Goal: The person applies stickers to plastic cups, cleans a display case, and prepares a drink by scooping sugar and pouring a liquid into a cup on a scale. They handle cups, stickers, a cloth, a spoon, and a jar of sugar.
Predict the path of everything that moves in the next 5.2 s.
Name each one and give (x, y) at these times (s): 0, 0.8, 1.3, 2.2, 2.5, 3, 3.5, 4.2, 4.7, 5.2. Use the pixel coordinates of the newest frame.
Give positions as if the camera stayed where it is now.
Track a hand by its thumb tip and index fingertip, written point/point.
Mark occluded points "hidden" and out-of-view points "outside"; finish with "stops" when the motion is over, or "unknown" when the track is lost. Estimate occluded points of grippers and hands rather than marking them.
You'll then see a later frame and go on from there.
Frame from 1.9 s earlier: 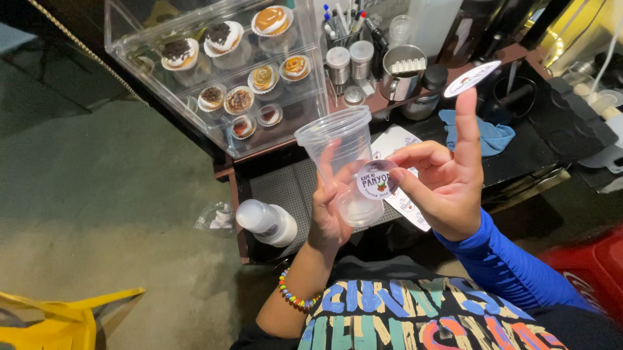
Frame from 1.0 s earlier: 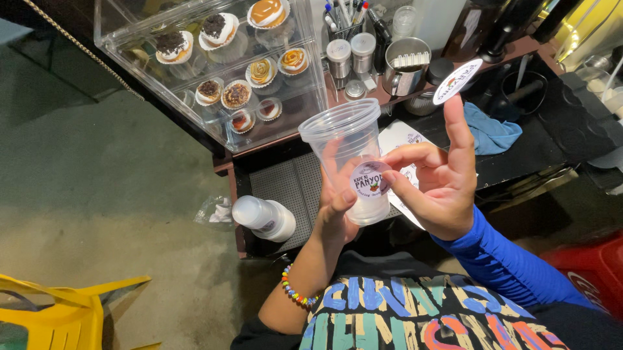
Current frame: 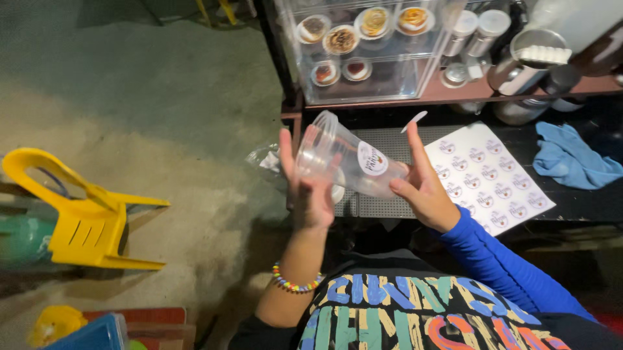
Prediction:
clear plastic cup: (356, 163) (281, 192) (370, 172) hidden hidden hidden hidden hidden hidden hidden
clear plastic cup: hidden hidden (272, 200) (323, 202) (481, 199) outside outside (529, 199) (398, 174) (334, 179)
round logo sticker: (372, 159) (278, 179) (400, 176) hidden hidden hidden hidden hidden hidden hidden
round logo sticker: (414, 122) hidden hidden (469, 116) outside outside outside (540, 216) (405, 190) (337, 176)
left hand: (306, 188)/(285, 135) (242, 235)/(233, 178) (231, 229)/(242, 188) (265, 167)/(317, 137) (480, 148)/(508, 155) outside outside (537, 223)/(514, 154) (389, 193)/(389, 130) (278, 198)/(288, 129)
right hand: (392, 183)/(416, 122) (389, 182)/(428, 93) (365, 184)/(389, 125) (462, 174)/(482, 139) outside outside outside (568, 216)/(602, 161) (435, 188)/(465, 132) (368, 204)/(369, 159)

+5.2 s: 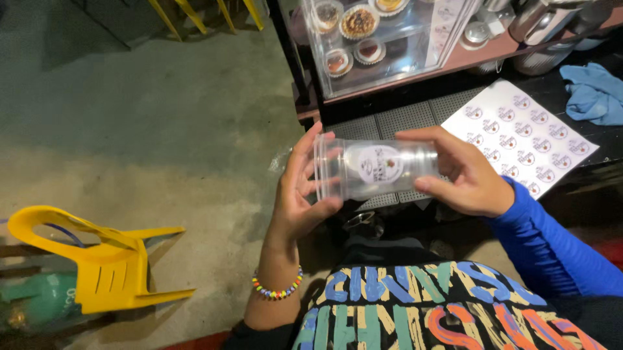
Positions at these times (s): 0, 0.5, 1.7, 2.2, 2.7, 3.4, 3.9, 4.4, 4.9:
clear plastic cup: (378, 169) (399, 123) hidden hidden hidden hidden hidden hidden hidden
clear plastic cup: hidden (186, 171) (446, 110) (451, 102) (451, 102) (451, 102) (451, 102) (451, 102) (457, 110)
round logo sticker: hidden hidden hidden hidden hidden outside (615, 109) (618, 106) (608, 131)
white sticker sheet: (516, 139) (516, 139) (510, 142) (502, 146) (566, 151) outside (611, 147) (587, 132) (534, 116)
left hand: (333, 204)/(312, 129) (152, 218)/(152, 172) (440, 124)/(408, 111) (462, 153)/(438, 149) (522, 122)/(516, 131) (590, 114)/(594, 115) (575, 102)/(580, 111) (523, 93)/(527, 94) (494, 115)/(479, 75)
right hand: (417, 187)/(406, 140) (408, 150)/(420, 96) (542, 132)/(555, 110) (504, 131)/(531, 96) (594, 133)/(616, 107) outside outside outside outside

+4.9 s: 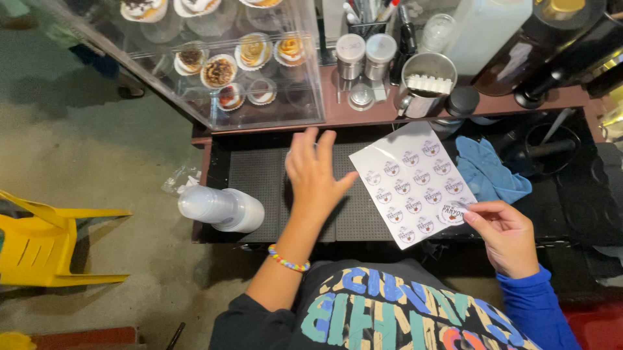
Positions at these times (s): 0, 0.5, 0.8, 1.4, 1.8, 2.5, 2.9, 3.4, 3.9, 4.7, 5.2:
clear plastic cup: (321, 165) (325, 175) (280, 210) (163, 235) (162, 239) (215, 237) (163, 234) (199, 197) hidden hidden hidden
round logo sticker: (453, 212) (362, 197) (284, 212) (178, 251) (172, 257) (221, 247) (143, 215) hidden hidden hidden hidden
white sticker sheet: (414, 185) (414, 185) (414, 185) (414, 185) (414, 185) (414, 185) (414, 185) (414, 185) (414, 185) (450, 231) (436, 291)
left hand: (352, 176)/(328, 138) (316, 184)/(291, 145) (244, 189)/(284, 172) (129, 264)/(164, 184) (135, 272)/(162, 185) (191, 253)/(214, 187) (160, 235)/(223, 221) (112, 241)/(141, 252) (55, 222)/(127, 283) (418, 262)/(399, 289) (402, 288)/(396, 294)
right hand: (469, 217)/(471, 205) (377, 197)/(398, 160) (296, 216)/(317, 169) (189, 254)/(213, 207) (186, 259)/(210, 213) (232, 258)/(240, 203) (178, 257)/(152, 212) (202, 228)/(198, 157) (319, 258)/(352, 215) (461, 288)/(450, 272) (410, 323)/(413, 292)

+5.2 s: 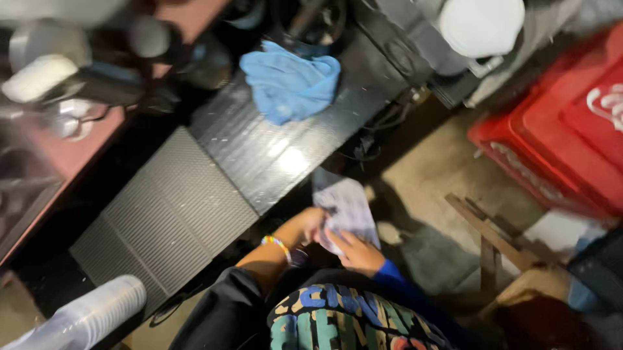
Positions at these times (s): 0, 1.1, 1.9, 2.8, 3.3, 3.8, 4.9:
white sticker sheet: (346, 212) (344, 181) (371, 181) (337, 191) (355, 200) (350, 151) hidden
stack of clear plastic cups: (88, 316) (88, 316) hidden hidden hidden hidden outside
left hand: (336, 219)/(338, 226) (290, 222)/(297, 232) (297, 171)/(291, 163) (305, 154)/(304, 153) (304, 166)/(301, 164) (313, 223)/(309, 219) outside
right hand: (346, 257)/(327, 231) (322, 201)/(307, 196) (376, 217)/(375, 215) (354, 215)/(350, 216) (374, 223)/(370, 216) (353, 159)/(347, 160) outside

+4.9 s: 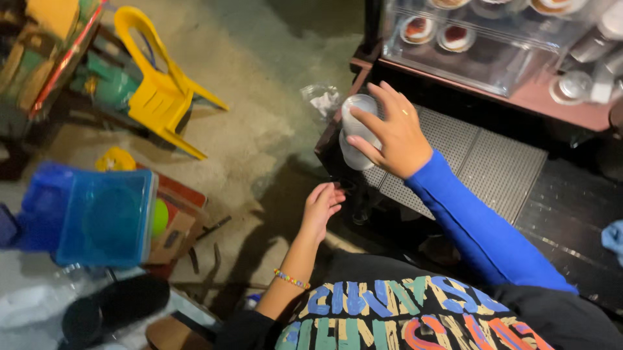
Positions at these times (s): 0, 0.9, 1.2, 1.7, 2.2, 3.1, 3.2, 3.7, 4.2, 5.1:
stack of clear plastic cups: (361, 131) (342, 258) outside outside outside outside outside outside outside hidden
left hand: (331, 186)/(338, 185) outside outside outside outside outside outside outside outside outside
right hand: (350, 138)/(352, 108) (354, 236)/(343, 243) (297, 295)/(300, 308) outside outside outside outside outside outside outside

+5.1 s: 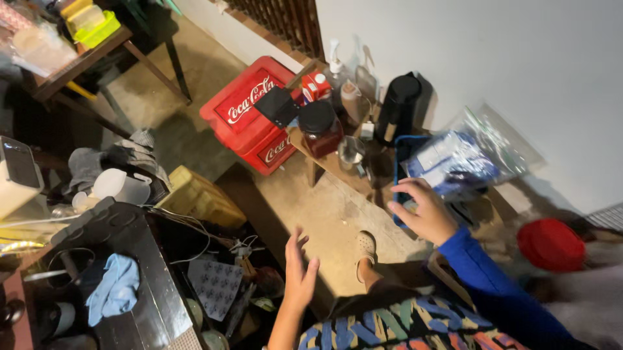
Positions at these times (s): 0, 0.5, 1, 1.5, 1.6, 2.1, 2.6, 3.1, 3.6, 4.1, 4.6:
white charger with cable: (367, 130) (367, 130) (371, 142) (355, 127) (346, 118) (330, 110) stops
small steel pitcher: (351, 153) (351, 153) (351, 153) (351, 153) (351, 153) (350, 179) (349, 177) (333, 159) hidden hidden hidden
black digital scale: (277, 106) (277, 106) (277, 106) (277, 106) (277, 106) (277, 106) (277, 106) (277, 106) (276, 142) (306, 144) (258, 195)
left hand: (320, 257)/(297, 226) (325, 222)/(315, 204) (318, 196)/(311, 185) (319, 169)/(316, 165) (317, 164)/(314, 162) (343, 121)/(336, 117) (325, 117)/(320, 116) (281, 154)/(279, 155) (282, 152)/(287, 158) (312, 156)/(308, 156) (260, 212)/(263, 217)
right hand: (391, 204)/(394, 188) (373, 178)/(377, 167) (365, 164)/(367, 158) (373, 144)/(379, 145) (372, 134)/(377, 135) (364, 197)/(373, 193) (379, 214)/(387, 209) (357, 193)/(360, 186) (286, 156)/(290, 143) (322, 139)/(337, 132) (287, 177)/(287, 174)

